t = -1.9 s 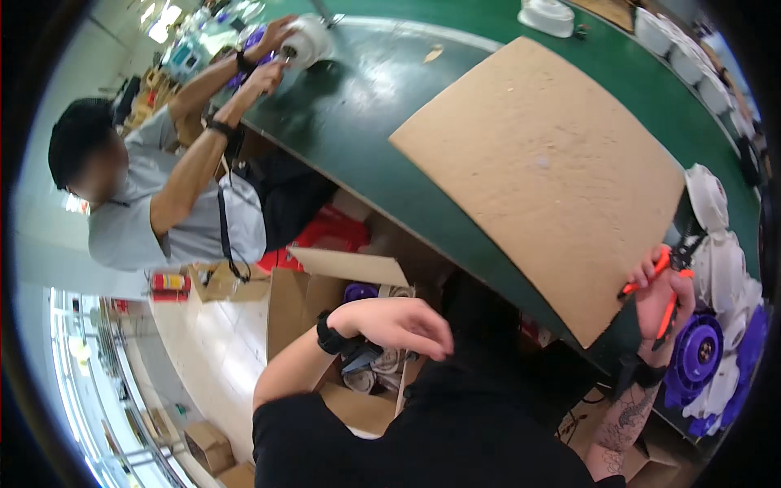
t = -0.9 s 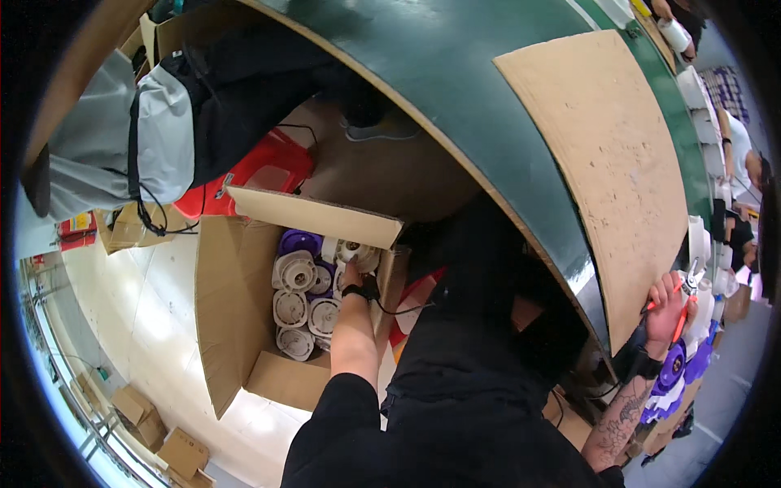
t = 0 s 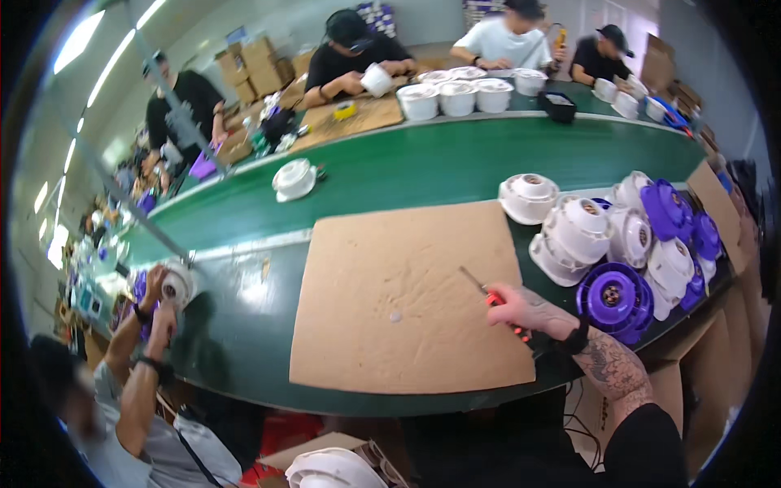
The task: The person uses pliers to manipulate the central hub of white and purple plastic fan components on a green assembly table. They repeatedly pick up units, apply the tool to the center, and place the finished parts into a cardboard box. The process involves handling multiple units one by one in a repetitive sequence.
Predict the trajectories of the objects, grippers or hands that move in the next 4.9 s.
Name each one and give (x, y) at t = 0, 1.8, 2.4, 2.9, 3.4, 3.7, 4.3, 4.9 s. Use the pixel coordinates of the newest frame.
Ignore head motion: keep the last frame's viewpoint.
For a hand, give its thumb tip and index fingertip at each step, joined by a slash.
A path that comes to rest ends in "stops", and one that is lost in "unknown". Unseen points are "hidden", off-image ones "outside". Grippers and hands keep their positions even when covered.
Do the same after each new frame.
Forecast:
orange-handled pliers: (493, 299) (503, 304) (496, 310) (503, 301) (498, 310) (522, 297) (511, 307) (515, 303)
white plastic fan housing: (332, 471) (476, 260) (474, 257) (477, 233) (471, 242) (465, 235) (468, 249) (468, 243)
small copper-wound motor stator: hidden (481, 279) (480, 279) (494, 262) (490, 265) (488, 267) (482, 277) (485, 270)
left hand: (304, 474)/(309, 443) (469, 252)/(441, 247) (463, 264)/(445, 247) (485, 257)/(462, 205) (471, 268)/(440, 207) (453, 273)/(419, 226) (449, 268)/(420, 243) (455, 274)/(422, 242)
right hand: (485, 319)/(495, 309) (505, 319)/(515, 295) (497, 333)/(504, 320) (502, 321)/(514, 303) (496, 327)/(501, 312) (516, 305)/(514, 325) (503, 318)/(510, 332) (507, 313)/(511, 326)

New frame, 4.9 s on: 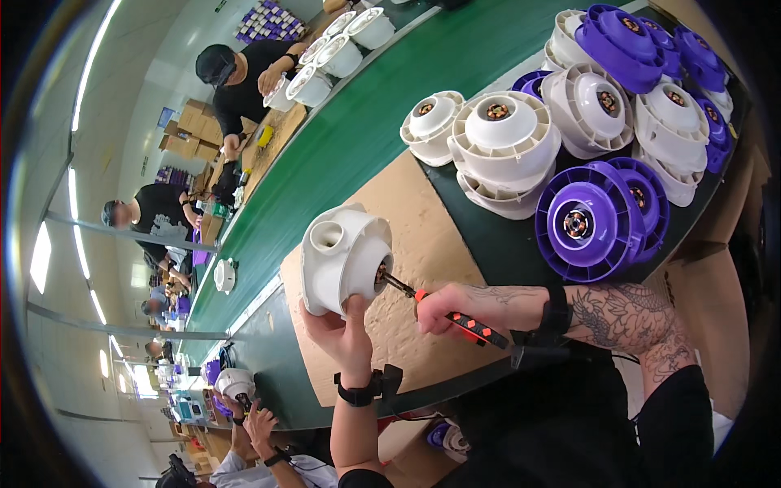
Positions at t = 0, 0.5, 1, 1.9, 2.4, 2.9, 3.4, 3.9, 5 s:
orange-handled pliers: (427, 300) (426, 288) (431, 302) (437, 300) (428, 315) (427, 322) (427, 319) (438, 314) (432, 315)
white plastic fan housing: (347, 260) (344, 261) (333, 283) (360, 286) (343, 280) (334, 284) (340, 286) (350, 282) (346, 278)
small copper-wound motor stator: (382, 274) (370, 269) (351, 290) (395, 292) (385, 293) (379, 299) (381, 300) hidden (386, 293)
left hand: (358, 292)/(317, 274) (345, 282)/(291, 259) (311, 297)/(284, 273) (357, 284)/(321, 260) (343, 303)/(288, 276) (346, 317)/(276, 300) (354, 311)/(286, 282) (368, 305)/(316, 274) (366, 307)/(290, 280)
right hand: (413, 323)/(435, 327) (426, 332)/(431, 324) (441, 325)/(445, 288) (444, 317)/(444, 282) (422, 346)/(442, 335) (425, 348)/(437, 335) (429, 352)/(444, 329) (436, 342)/(450, 311) (430, 347)/(453, 335)

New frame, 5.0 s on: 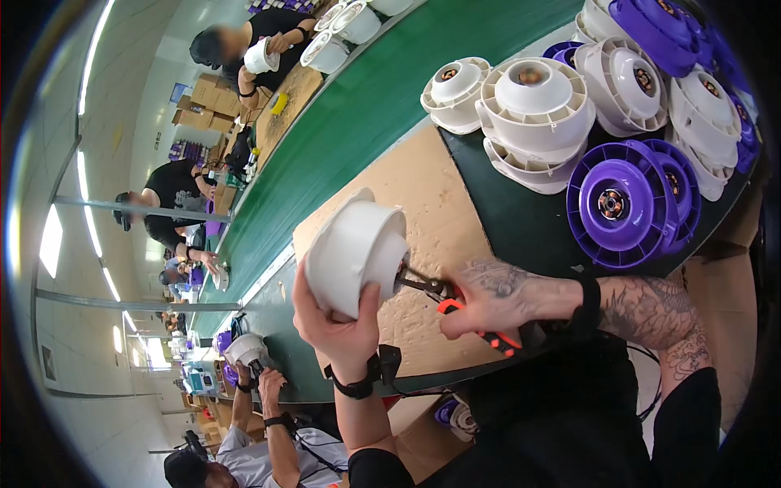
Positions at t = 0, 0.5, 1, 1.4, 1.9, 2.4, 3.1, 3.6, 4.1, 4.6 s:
orange-handled pliers: (449, 296) (447, 299) (441, 303) (469, 320) (475, 306) (480, 304) (476, 292) (473, 297) (485, 279) (498, 233)
white plastic fan housing: (358, 255) (358, 257) (348, 262) (239, 288) (374, 267) (354, 266) (354, 266) (292, 206) (271, 185) (271, 185)
small copper-wound motor stator: (400, 274) (398, 279) (389, 281) (401, 300) (417, 282) (404, 274) (335, 149) (309, 112) stops
left hand: (378, 286)/(296, 257) (363, 285)/(306, 267) (355, 296)/(292, 284) (235, 294)/(218, 308) (336, 264)/(338, 253) (408, 296)/(411, 267) (338, 154)/(317, 144) (322, 210)/(313, 215) (367, 328)/(372, 321) (537, 422)/(541, 421)
right hand: (446, 332)/(470, 318) (439, 331)/(460, 317) (436, 332)/(455, 340) (471, 349)/(498, 345) (478, 338)/(481, 326) (490, 335)/(477, 324) (473, 313)/(482, 314) (471, 324)/(484, 322) (495, 292)/(481, 300) (505, 229)/(501, 241)

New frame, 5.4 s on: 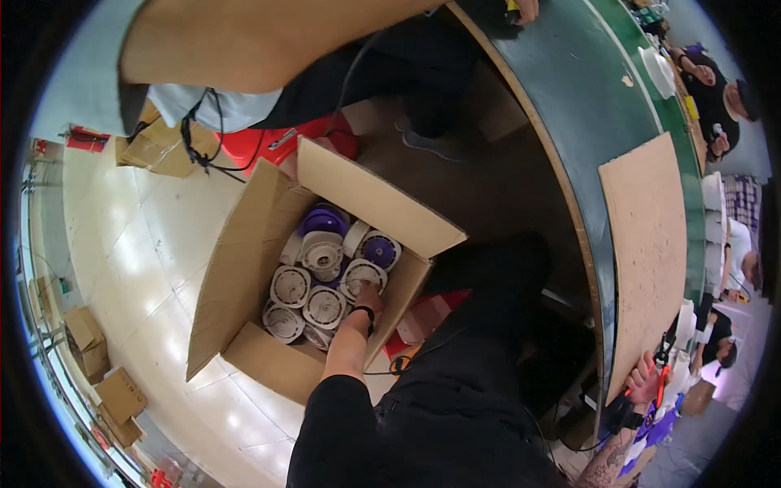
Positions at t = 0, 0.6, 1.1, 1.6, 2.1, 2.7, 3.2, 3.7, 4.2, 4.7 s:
orange-handled pliers: (659, 365) (656, 373) (657, 371) (653, 368) (645, 368) (656, 358) (651, 354) stops
white plastic fan housing: (362, 279) (363, 278) (354, 283) (363, 273) (643, 262) (673, 289) (678, 304) (676, 306) (676, 305) (680, 317)
left hand: (379, 299)/(380, 288) (377, 293)/(380, 269) (365, 276)/(359, 263) (326, 258)/(351, 248) (686, 216)/(677, 216) (704, 260)/(689, 267) (702, 293)/(695, 286) (700, 297)/(693, 287) (697, 299)/(690, 292) (700, 318)/(689, 306)
right hand: (667, 370)/(651, 365) (664, 379)/(649, 373) (666, 378)/(649, 372) (661, 378)/(643, 372) (637, 381)/(636, 371) (648, 362)/(657, 364) (641, 363)/(651, 360) (638, 361)/(650, 358) (642, 367)/(645, 359) (640, 371)/(641, 359)

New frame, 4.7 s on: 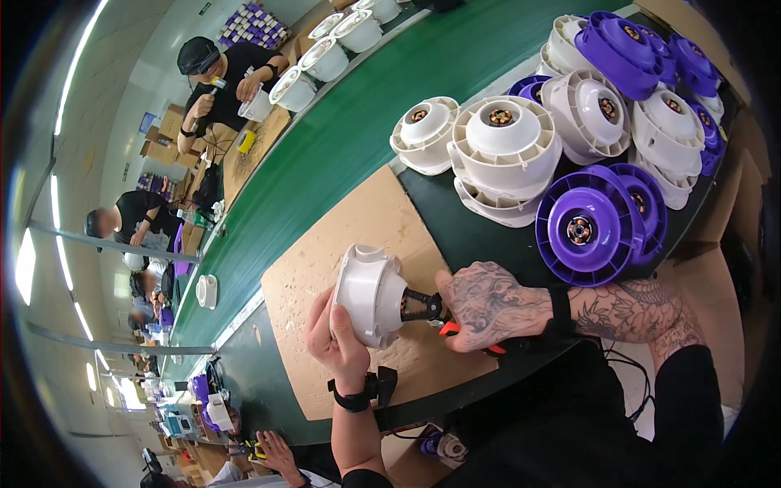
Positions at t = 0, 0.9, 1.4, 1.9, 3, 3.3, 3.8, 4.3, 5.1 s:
orange-handled pliers: (444, 311) (436, 310) (412, 312) (415, 317) (432, 361) (426, 362) (428, 358) (449, 364) (471, 321)
white plastic fan housing: (369, 296) (367, 270) (350, 261) (373, 262) (614, 126) (620, 116) (619, 124) (611, 124) (611, 124)
left hand: (336, 304)/(348, 291) (321, 294)/(326, 280) (309, 285)/(316, 291) (370, 274)/(332, 257) (575, 80)/(540, 68) (599, 55)/(582, 72) (595, 70)/(576, 65) (356, 349)/(374, 343) (528, 431)/(530, 430)
right hand: (458, 336)/(463, 296) (434, 346)/(454, 340) (410, 344)/(434, 333) (405, 342)/(438, 337) (429, 385)/(444, 370) (424, 385)/(446, 370) (425, 377)/(454, 363) (451, 398)/(450, 363) (468, 346)/(471, 301)

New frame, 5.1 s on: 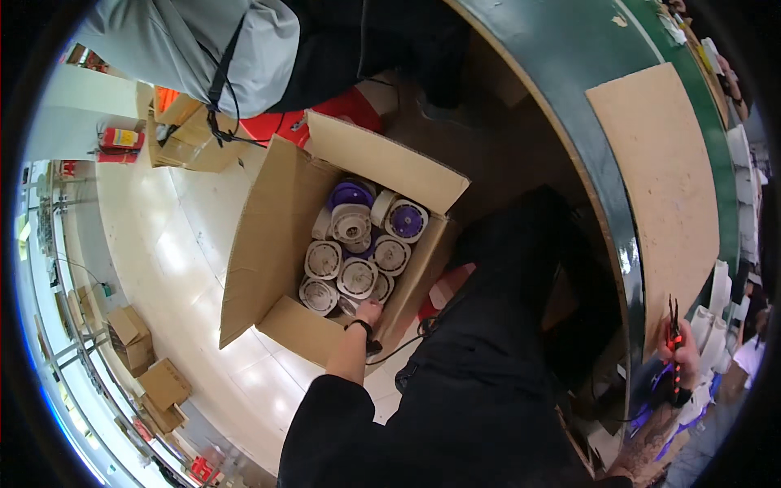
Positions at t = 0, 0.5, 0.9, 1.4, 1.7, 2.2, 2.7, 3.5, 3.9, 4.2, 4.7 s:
orange-handled pliers: (675, 342) (679, 335) (675, 334) (685, 347) (666, 358) (674, 321) (680, 292) (687, 304) (685, 306) stops
white plastic fan housing: (358, 277) (357, 277) (355, 270) (582, 267) (635, 171) (609, 165) (675, 189) (687, 214) (672, 216) (679, 223) (682, 229)
left hand: (380, 303)/(377, 303) (376, 300)/(373, 294) (343, 263)/(342, 246) (636, 201)/(635, 205) (673, 146)/(670, 166) (664, 141)/(656, 160) (708, 161)/(703, 176) (725, 208)/(716, 206) (726, 202)/(710, 205) (734, 217)/(716, 217) (738, 237)/(717, 226)
right hand: (679, 354)/(667, 325) (689, 346)/(666, 331) (686, 348)/(665, 327) (672, 370)/(684, 319) (650, 375)/(679, 332) (668, 335)/(663, 321) (670, 303)/(670, 294) (676, 315)/(692, 311) (674, 318)/(692, 310) (668, 323)/(689, 309) (666, 326)/(685, 313)

